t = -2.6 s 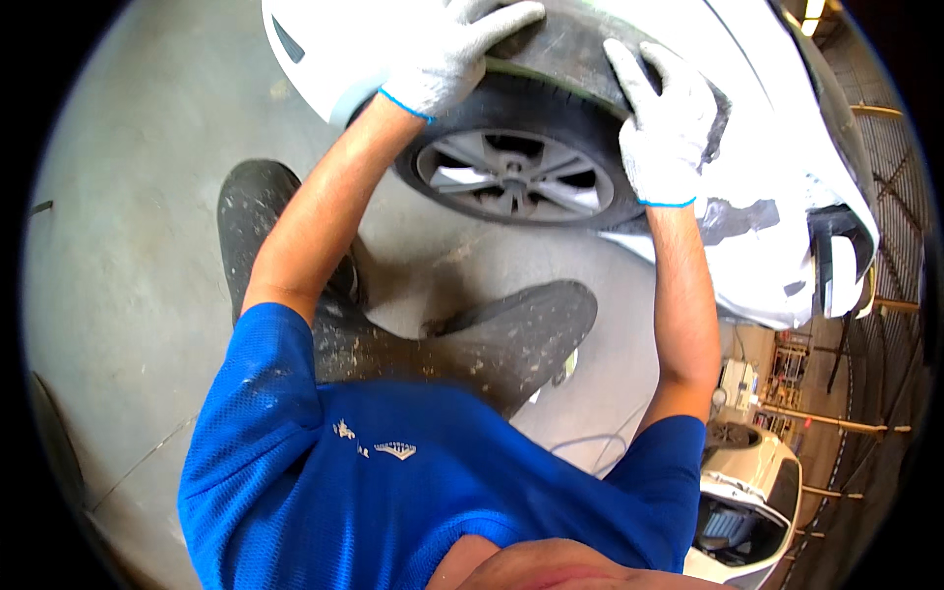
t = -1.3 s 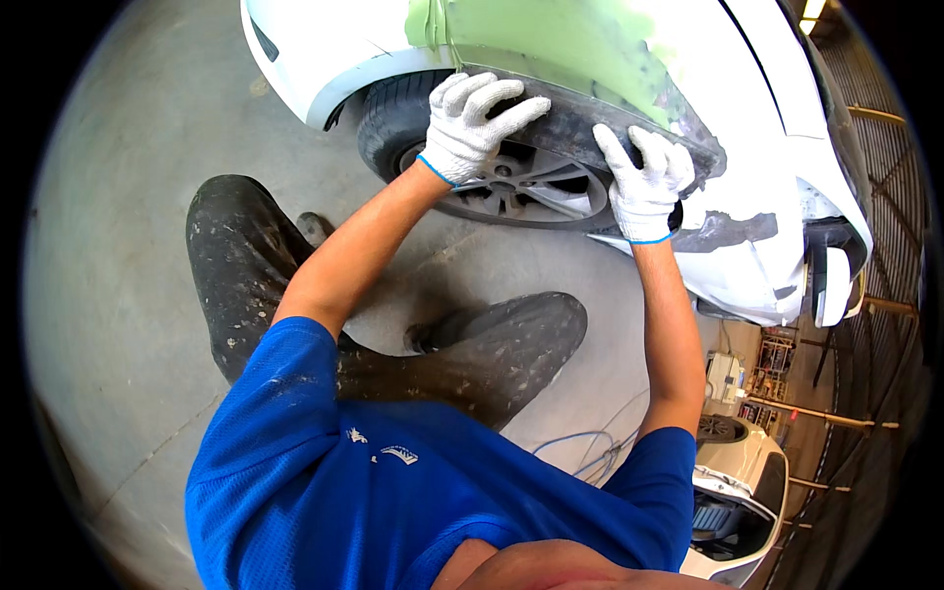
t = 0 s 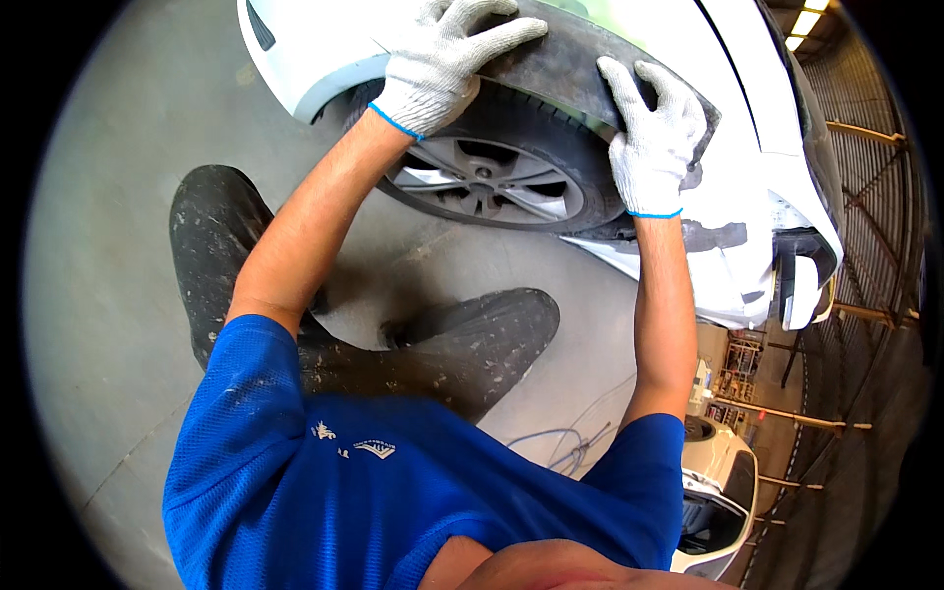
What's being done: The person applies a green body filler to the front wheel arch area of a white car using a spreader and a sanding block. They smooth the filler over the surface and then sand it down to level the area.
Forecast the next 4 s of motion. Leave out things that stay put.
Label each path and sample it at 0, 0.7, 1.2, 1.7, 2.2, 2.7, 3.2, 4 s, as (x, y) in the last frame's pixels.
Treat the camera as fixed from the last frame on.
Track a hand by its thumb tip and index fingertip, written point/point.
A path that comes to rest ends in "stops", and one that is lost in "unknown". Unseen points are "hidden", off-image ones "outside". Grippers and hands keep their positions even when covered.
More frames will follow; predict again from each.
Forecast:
long dark flexible filler spreader: (572, 68) (546, 166) (514, 189) (369, 164) (221, 160) (236, 113) (291, 136) (271, 147)
left hand: (474, 47)/(546, 29) (485, 151)/(517, 134) (450, 180)/(480, 163) (420, 268)/(415, 251) (231, 157)/(233, 143) (223, 105)/(230, 101) (258, 135)/(268, 122) (260, 140)/(264, 137)
right hand: (638, 120)/(603, 69) (591, 203)/(568, 170) (570, 229)/(551, 197) (455, 293)/(446, 278) (565, 350)/(570, 338) (495, 396)/(499, 391) (503, 379)/(517, 367) (514, 358)/(520, 352)

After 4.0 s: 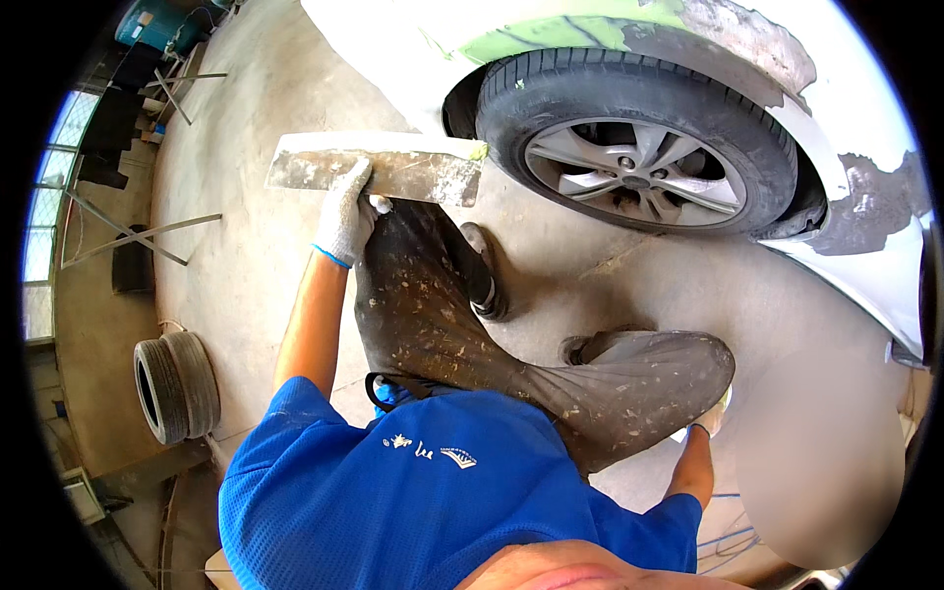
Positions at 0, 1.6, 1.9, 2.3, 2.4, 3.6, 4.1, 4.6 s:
long dark flexible filler spreader: (378, 168) (358, 160) (353, 156) (404, 152) (426, 153) (442, 168) (437, 160) (447, 162)
small putty scraper: hidden hidden (716, 392) (798, 342) (776, 313) (640, 214) (635, 217) (620, 220)
left hand: (365, 164)/(371, 162) (356, 169)/(367, 163) (333, 158)/(347, 151) (411, 184)/(413, 166) (440, 189)/(440, 170) (481, 194)/(485, 177) (493, 205)/(496, 171) (524, 231)/(529, 203)
right hand: (709, 395)/(718, 389) (711, 394)/(717, 382) (730, 413)/(738, 408) (787, 357)/(796, 346) (771, 331)/(779, 316) (652, 238)/(655, 207) (656, 238)/(662, 206) (645, 239)/(652, 207)

